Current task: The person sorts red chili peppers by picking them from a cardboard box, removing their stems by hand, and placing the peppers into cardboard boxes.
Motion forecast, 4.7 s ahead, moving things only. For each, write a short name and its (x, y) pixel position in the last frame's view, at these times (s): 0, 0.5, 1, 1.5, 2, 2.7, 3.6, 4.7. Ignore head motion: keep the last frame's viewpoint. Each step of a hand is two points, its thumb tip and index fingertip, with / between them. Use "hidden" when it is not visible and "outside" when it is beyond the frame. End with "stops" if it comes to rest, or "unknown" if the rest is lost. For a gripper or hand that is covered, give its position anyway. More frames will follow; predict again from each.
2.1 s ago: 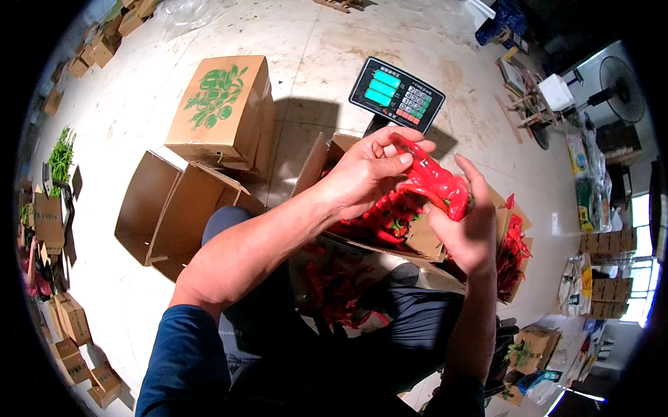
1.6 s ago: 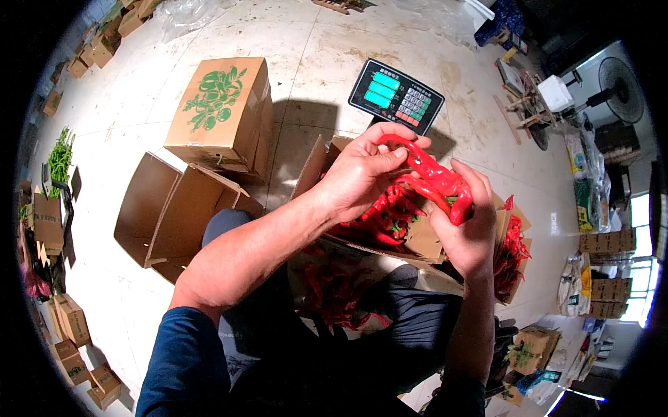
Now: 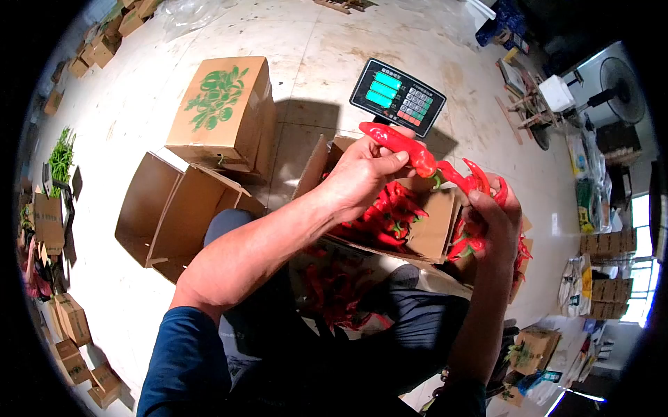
large red chili pepper: (401, 144) (401, 154) (398, 163) hidden hidden hidden hidden hidden
wrinkled red chili pepper: (455, 177) (450, 175) (448, 175) (431, 171) (426, 168) (419, 180) hidden hidden
curved red chili pepper: (479, 180) (477, 180) (474, 181) (464, 186) (461, 174) (465, 176) (453, 185) (426, 181)
left hand: (407, 152)/(412, 135) (407, 164)/(411, 145) (388, 190)/(384, 161) (415, 159)/(420, 157) (417, 175)/(418, 131) (408, 167)/(415, 152) (434, 214)/(434, 203) (411, 174)/(422, 188)
right hand: (479, 193)/(475, 183) (475, 192)/(470, 180) (471, 193)/(468, 179) (456, 195)/(457, 176) (466, 177)/(458, 166) (455, 187)/(467, 167) (461, 170)/(454, 173) (459, 176)/(465, 167)

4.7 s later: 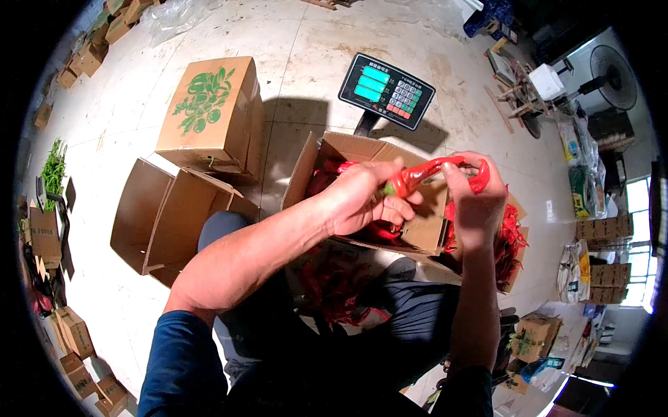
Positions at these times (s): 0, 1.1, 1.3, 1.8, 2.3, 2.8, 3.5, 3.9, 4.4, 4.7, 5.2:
red chili pepper: hidden (441, 190) (429, 179) (429, 175) (432, 168) (427, 163) hidden hidden hidden hidden hidden
red chili pepper: (479, 181) (462, 198) (467, 207) (460, 205) (459, 206) (463, 193) (444, 169) (439, 165) (433, 162) (432, 164) hidden
left hand: (402, 167)/(414, 180) (430, 209)/(436, 189) (415, 190)/(425, 182) (417, 184)/(420, 162) (411, 171)/(418, 170) (408, 172)/(414, 164) (423, 198)/(422, 173) (413, 175)/(424, 173) (399, 156)/(417, 164) (398, 157)/(416, 165) (374, 288)/(370, 276)
right hand: (451, 167)/(457, 158) (469, 159)/(454, 147) (463, 173)/(451, 150) (454, 163)/(451, 157) (458, 162)/(449, 159) (480, 149)/(452, 152) (479, 151)/(463, 131) (459, 158)/(465, 135) (467, 153)/(458, 141) (466, 156)/(456, 145) (536, 196)/(530, 182)

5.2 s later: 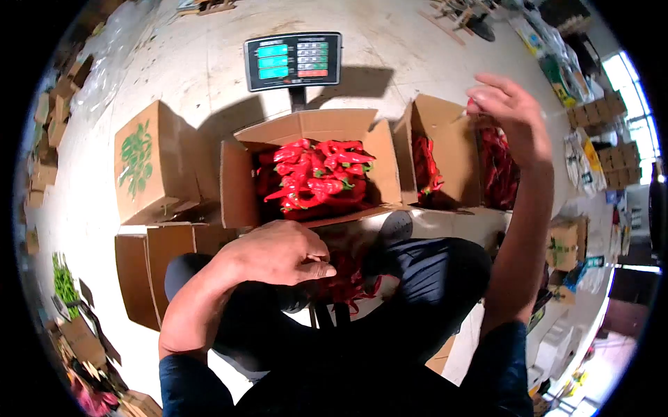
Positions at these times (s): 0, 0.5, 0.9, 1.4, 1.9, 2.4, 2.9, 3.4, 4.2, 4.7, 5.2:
long red chili pepper: hidden hidden hidden hidden (442, 146) (460, 129) (336, 126) (244, 132) (248, 151) (251, 178) (254, 202)
short red chili pepper: hidden hidden hidden hidden hidden (501, 111) (364, 81) (373, 74) (334, 106) (300, 137) (263, 114)
long red chili pepper: hidden hidden hidden hidden hidden hidden hidden hidden hidden (329, 128) (363, 105)
wrinkled red chili pepper: hidden hidden hidden hidden hidden (479, 157) (357, 175) (365, 167) (331, 209) (315, 218) (340, 211)
smooth long red chili pepper: hidden hidden hidden hidden hidden hidden (388, 134) (405, 130) (366, 163) (340, 184) (382, 173)
orange-green chili pepper: hidden hidden hidden hidden hidden hidden (419, 160) hidden hidden (369, 203) hidden
left hand: (326, 276)/(324, 262) (358, 261)/(370, 237) (353, 253)/(360, 230) (350, 256)/(361, 231) (360, 254)/(366, 232) (373, 223)/(376, 198) (337, 151)/(333, 109) (223, 103)/(262, 91) (235, 111)/(285, 131) (301, 169)/(290, 117) (264, 136)/(276, 101)
right hand: (487, 94)/(477, 81) (422, 168)/(440, 151) (423, 157)/(432, 160) (430, 167)/(432, 161) (449, 142)/(454, 127) (503, 118)/(501, 102) (373, 89)/(365, 66) (385, 85)/(370, 57) (342, 121)/(330, 77) (314, 147)/(305, 108) (351, 125)/(334, 88)

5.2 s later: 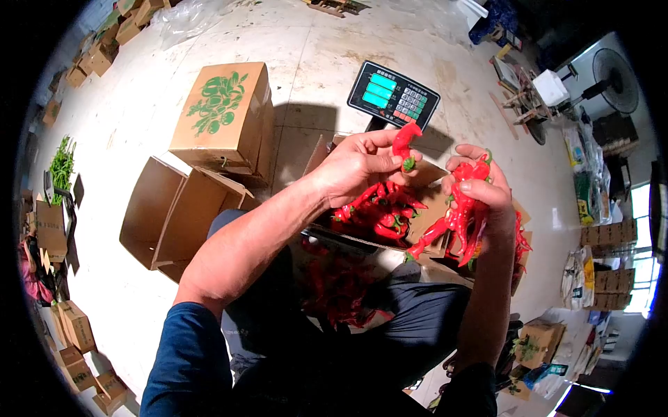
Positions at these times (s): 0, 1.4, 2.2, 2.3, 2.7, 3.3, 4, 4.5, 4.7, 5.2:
long red chili pepper: (477, 174) (429, 185) (414, 189) (432, 176) (425, 185) hidden hidden hidden hidden hidden
wrinkled red chili pepper: (430, 236) (406, 227) (427, 233) (425, 235) (430, 238) (426, 215) (432, 218) (434, 207) (436, 209) hidden
small curled red chili pepper: hidden hidden hidden hidden hidden (457, 179) (494, 169) (489, 189) (488, 191) (485, 198)
smooth long red chili pepper: (470, 221) (437, 212) (459, 228) (459, 227) (464, 230) (468, 205) (514, 210) (508, 221) (507, 223) (500, 240)
bent red chili pepper: hidden hidden hidden hidden hidden hidden (490, 195) (485, 210) (482, 216) (476, 232)
orange-green chili pepper: hidden (444, 234) (463, 246) (463, 246) (468, 249) (459, 236) (479, 226) (483, 237) (483, 240) (481, 251)
left hand: (401, 157)/(414, 136) (430, 197)/(424, 178) (411, 179)/(420, 187) (422, 178)/(424, 184) (415, 182)/(425, 190) (431, 191)/(439, 200) (419, 226)/(441, 216) (420, 218)/(442, 199) (418, 222)/(444, 201) (408, 280)/(402, 268)
right hand: (470, 184)/(458, 151) (433, 159)/(426, 157) (448, 174)/(440, 165) (450, 171)/(443, 170) (453, 174)/(445, 173) (465, 159)/(459, 153) (505, 154)/(495, 139) (498, 171)/(486, 155) (496, 173)/(484, 158) (496, 186)/(482, 170)

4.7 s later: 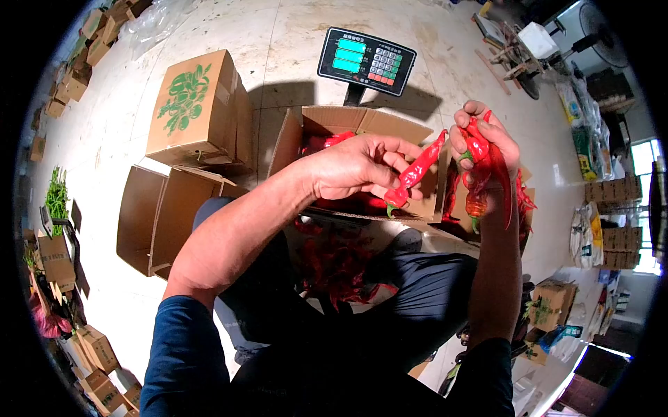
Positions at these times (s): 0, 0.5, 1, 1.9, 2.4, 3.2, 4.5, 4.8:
small curled red chili pepper: (476, 144) (472, 152) (421, 154) (412, 120) (405, 122) hidden hidden hidden
smooth long red chili pepper: (502, 179) (496, 199) (443, 201) (438, 189) (441, 190) (427, 154) (406, 141) (404, 142)
bent red chili pepper: (472, 173) (466, 192) (421, 198) (423, 189) (427, 192) (433, 172) (437, 184) (439, 185)
orange-green chili pepper: (476, 200) (475, 214) (464, 211) (444, 207) (448, 209) (433, 193) (439, 202) (439, 202)
left hand: (397, 186)/(425, 159) (396, 253)/(390, 240) (418, 172)/(409, 123) (384, 114)/(401, 130) (386, 122)/(404, 130) (423, 166)/(420, 129) (403, 142)/(413, 131) (404, 138)/(413, 129)
right hand: (481, 122)/(465, 106) (483, 136)/(464, 119) (424, 140)/(411, 119) (422, 121)/(419, 124) (430, 122)/(424, 125) (440, 98)/(434, 119) (424, 122)/(426, 125) (425, 123)/(425, 124)

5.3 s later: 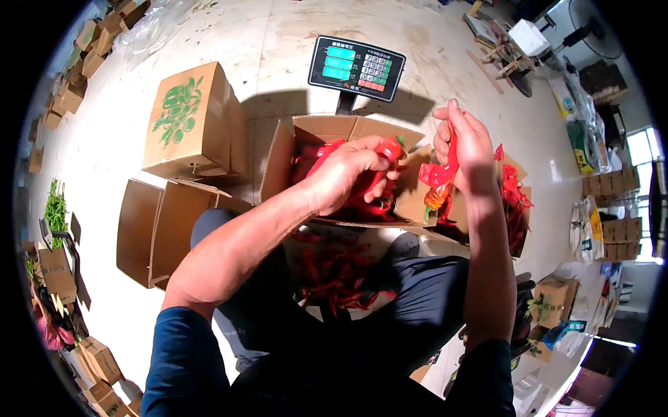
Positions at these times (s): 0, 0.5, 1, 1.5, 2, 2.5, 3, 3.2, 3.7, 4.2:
smooth long red chili pepper: (382, 167) (395, 169) (368, 141) (367, 145) (382, 151) hidden hidden hidden hidden hidden
bent red chili pepper: (440, 172) (431, 160) (416, 138) (419, 149) (397, 183) hidden hidden hidden hidden hidden
orange-green chili pepper: (436, 196) (435, 190) (446, 189) (444, 189) (442, 205) (449, 191) (420, 161) (403, 158) (411, 159) hidden
left hand: (384, 166)/(398, 158) (418, 185)/(411, 164) (389, 146)/(406, 146) (391, 153)/(405, 154) (407, 160)/(408, 170) (399, 270)/(393, 245) (408, 187)/(408, 168) (392, 176)/(388, 154) (393, 164)/(400, 156) (370, 290)/(364, 272)
right hand: (454, 104)/(437, 117) (450, 106)/(433, 122) (438, 125)/(428, 117) (438, 122)/(433, 124) (414, 135)/(412, 153) (503, 103)/(445, 109) (476, 101)/(430, 110) (434, 141)/(425, 151) (436, 150)/(429, 154) (496, 159)/(490, 160)

